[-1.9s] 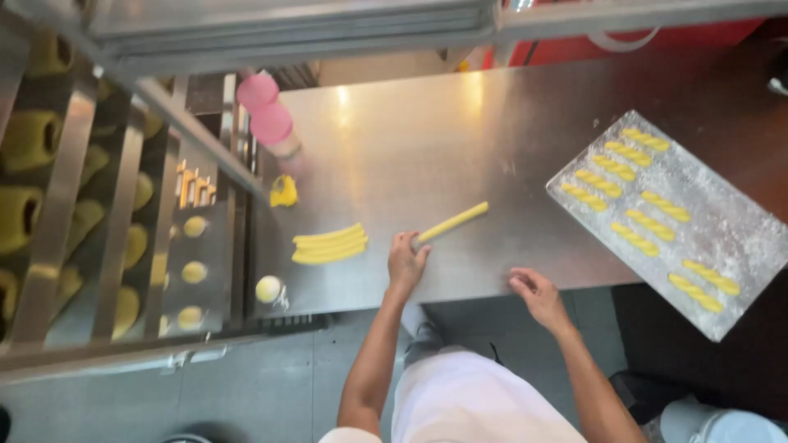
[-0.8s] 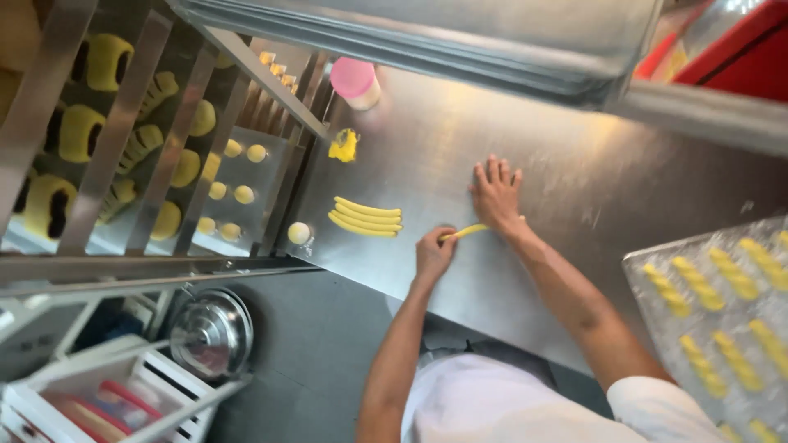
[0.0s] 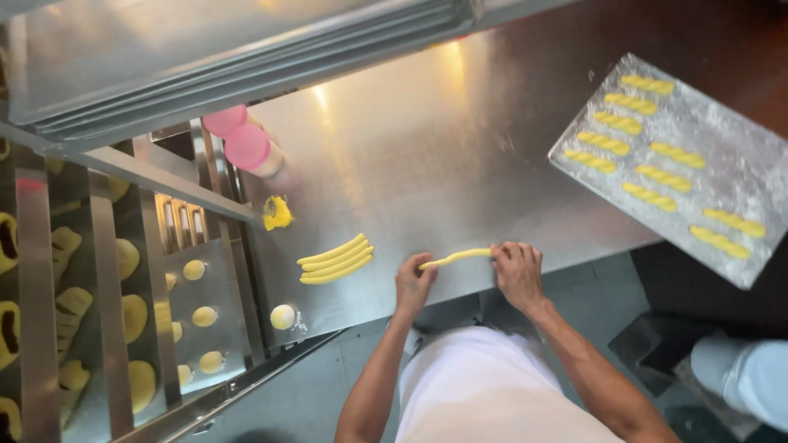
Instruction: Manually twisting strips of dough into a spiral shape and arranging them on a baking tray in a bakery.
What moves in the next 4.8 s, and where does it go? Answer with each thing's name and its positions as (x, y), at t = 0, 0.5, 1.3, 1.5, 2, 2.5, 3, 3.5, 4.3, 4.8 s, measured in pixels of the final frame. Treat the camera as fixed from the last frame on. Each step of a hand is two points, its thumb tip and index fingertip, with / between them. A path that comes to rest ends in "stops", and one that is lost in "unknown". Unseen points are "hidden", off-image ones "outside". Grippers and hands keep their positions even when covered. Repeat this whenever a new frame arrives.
yellow dough strip: (463, 255) (418, 206) (434, 228) (434, 224) (460, 239) (469, 242) (473, 248) (466, 247) (478, 227) (483, 234)
left hand: (437, 267)/(431, 256) (402, 230)/(401, 229) (414, 254)/(409, 249) (414, 254)/(407, 251) (422, 264)/(419, 260) (450, 286)/(449, 284) (487, 268)/(490, 261) (467, 237)/(470, 234) (450, 233)/(445, 236) (457, 234)/(455, 240)
right hand: (495, 265)/(491, 253) (445, 180)/(435, 185) (423, 185)/(422, 173) (417, 179)/(411, 163) (484, 259)/(501, 231) (520, 248)/(508, 245) (491, 262)/(488, 251) (503, 279)/(510, 267) (494, 230)/(489, 213) (502, 240)/(496, 226)

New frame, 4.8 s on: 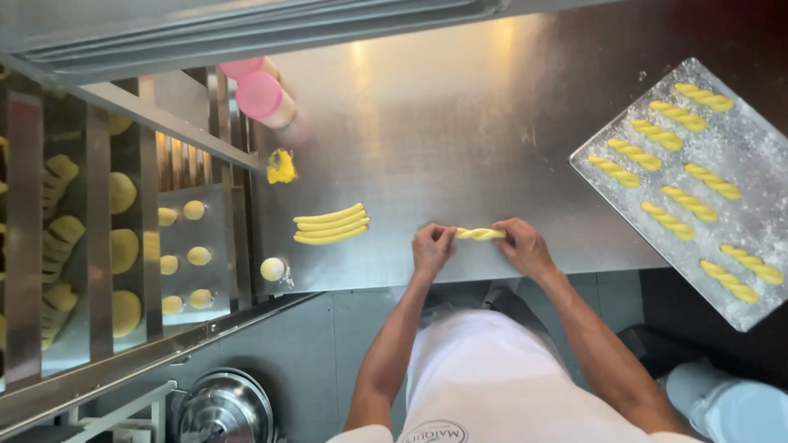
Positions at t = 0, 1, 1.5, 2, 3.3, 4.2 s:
yellow dough strip: (479, 234) (474, 227) (475, 228) (467, 231) (457, 217) (466, 216)
left hand: (453, 229)/(450, 234) (448, 224)/(439, 230) (441, 220)/(436, 231) (436, 240)/(440, 227) (465, 242)/(438, 221) (448, 242)/(444, 217)
right hand: (498, 242)/(495, 228) (531, 238)/(530, 231) (533, 232)/(534, 232) (518, 227)/(520, 229) (463, 197)/(464, 171) (480, 232)/(482, 200)

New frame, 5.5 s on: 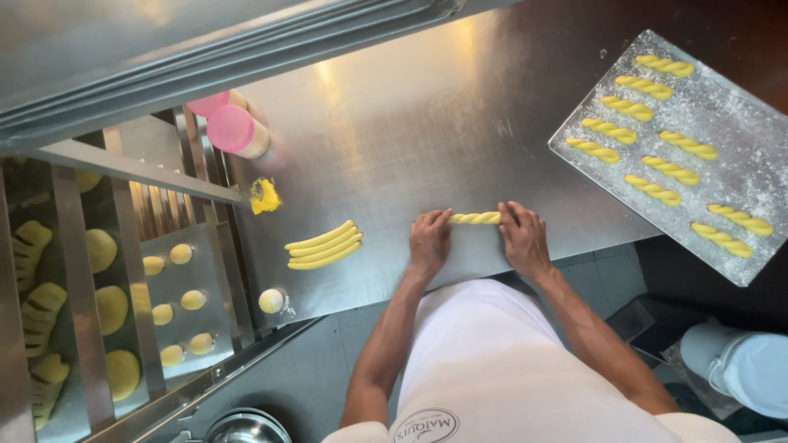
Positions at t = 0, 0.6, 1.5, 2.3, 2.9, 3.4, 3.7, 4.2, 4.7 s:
yellow dough strip: (475, 218) (467, 203) (472, 210) (493, 213) outside (771, 195) stops
left hand: (448, 227)/(451, 216) (442, 211)/(439, 207) (450, 220)/(455, 209) (470, 221)/(478, 212) (763, 189)/(776, 182) (739, 194)/(752, 182) (741, 194)/(745, 186) (749, 190)/(765, 169) (481, 286)/(478, 276)
right hand: (503, 228)/(498, 206) (472, 215)/(482, 172) (494, 215)/(487, 200) (513, 218)/(509, 210) outside outside outside outside (471, 231)/(471, 224)

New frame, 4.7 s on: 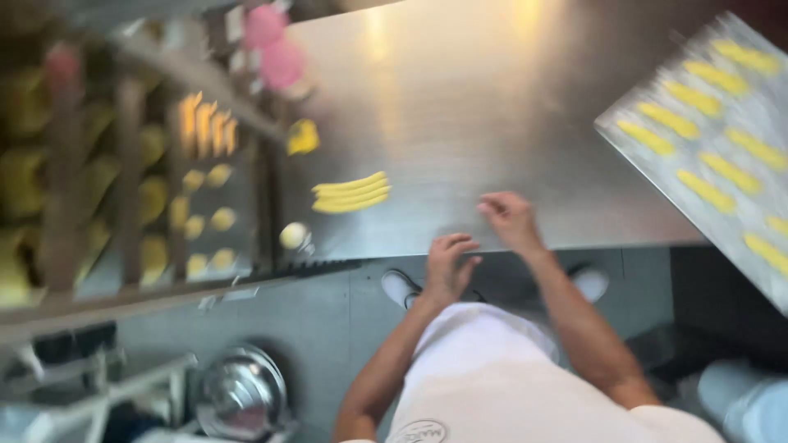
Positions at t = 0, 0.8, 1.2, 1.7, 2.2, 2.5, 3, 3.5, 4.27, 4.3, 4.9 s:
yellow dough strip: (352, 206) (361, 208) (354, 223) (471, 156) (479, 172) (473, 197) (477, 220) (472, 138) (480, 173) (482, 171) (479, 183)
left hand: (479, 259)/(478, 247) (322, 212)/(312, 196) (323, 238)/(312, 219) (444, 179)/(448, 152) (462, 171)/(458, 169) (459, 194)/(456, 190) (447, 211)/(446, 208) (444, 148)/(440, 146) (446, 180)/(442, 174) (445, 180)/(441, 174) (445, 196)/(443, 191)
right hand: (482, 205)/(484, 198) (377, 219)/(391, 201) (337, 227)/(336, 221) (485, 133)/(493, 118) (465, 111)/(472, 87) (485, 176)/(496, 152) (509, 220)/(504, 214) (498, 106)/(499, 76) (503, 134)/(511, 111) (504, 125)/(514, 103) (502, 131)/(515, 115)

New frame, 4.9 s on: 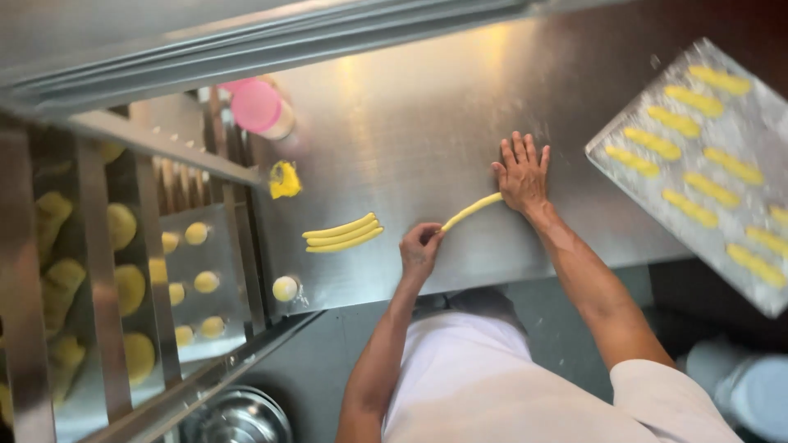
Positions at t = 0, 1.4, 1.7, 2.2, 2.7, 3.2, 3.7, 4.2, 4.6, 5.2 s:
yellow dough strip: (472, 209) (516, 243) (505, 249) (465, 246) (489, 245) (488, 247) (486, 239) (487, 238) (486, 232) (490, 227)
left hand: (443, 233)/(440, 228) (525, 273)/(532, 264) (498, 243)/(505, 238) (461, 237)/(465, 231) (457, 244)/(452, 242) (460, 250)/(457, 250) (460, 240)/(455, 242) (456, 237)/(457, 240) (454, 228)/(453, 230) (460, 221)/(453, 233)
right hand: (493, 163)/(503, 143) (536, 268)/(535, 255) (526, 249)/(528, 229) (454, 243)/(476, 221) (522, 241)/(519, 226) (510, 248)/(508, 245) (518, 240)/(520, 226) (517, 230)/(509, 226) (517, 236)/(513, 234) (556, 236)/(553, 235)

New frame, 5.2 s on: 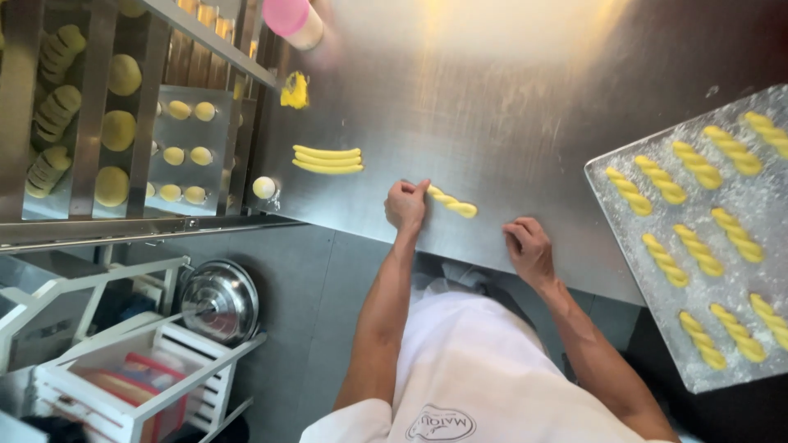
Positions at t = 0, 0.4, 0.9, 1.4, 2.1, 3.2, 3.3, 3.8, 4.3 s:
yellow dough strip: (452, 202) (450, 201) (447, 200) (450, 201) (448, 201) (459, 206) (459, 202) (451, 187) (451, 157)
left hand: (425, 185)/(415, 194) (423, 178)/(412, 190) (411, 194)/(416, 181) (418, 194)/(426, 183) (405, 202)/(427, 186) (431, 206)/(434, 197) (432, 208)/(434, 195) (432, 196)/(429, 193) (420, 155)/(416, 144)
right hand: (507, 234)/(504, 231) (507, 228)/(503, 227) (504, 224)/(501, 224) (472, 245)/(475, 241) (465, 246)/(469, 244) (485, 222)/(484, 199) (478, 229)/(484, 201) (462, 179)/(484, 152) (463, 110)/(472, 98)

